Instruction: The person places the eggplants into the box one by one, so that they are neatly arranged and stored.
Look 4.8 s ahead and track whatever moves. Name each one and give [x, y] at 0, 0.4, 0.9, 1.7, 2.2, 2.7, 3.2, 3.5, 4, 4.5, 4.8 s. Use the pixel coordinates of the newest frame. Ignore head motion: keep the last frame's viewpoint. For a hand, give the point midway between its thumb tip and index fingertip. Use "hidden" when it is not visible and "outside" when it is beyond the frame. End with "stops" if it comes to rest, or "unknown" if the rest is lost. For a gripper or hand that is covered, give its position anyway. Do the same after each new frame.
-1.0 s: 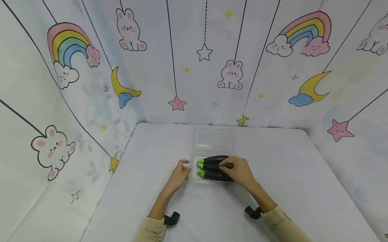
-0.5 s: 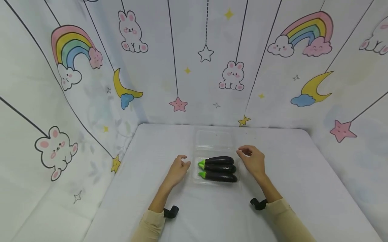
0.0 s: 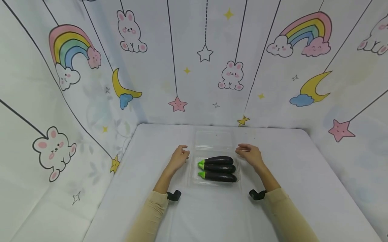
clear plastic clamshell box: [214, 156] [214, 156] [215, 155] [215, 151] [216, 157] [215, 164] [216, 166] stops
left hand: [189, 149] [192, 148] [193, 147] [193, 146] [193, 147] [192, 152] [191, 153] [192, 154] [190, 163] [191, 175] [192, 180]
right hand: [239, 148] [239, 149] [239, 149] [239, 148] [239, 149] [242, 154] [243, 156] [243, 159] [246, 168] [245, 178] [246, 182]

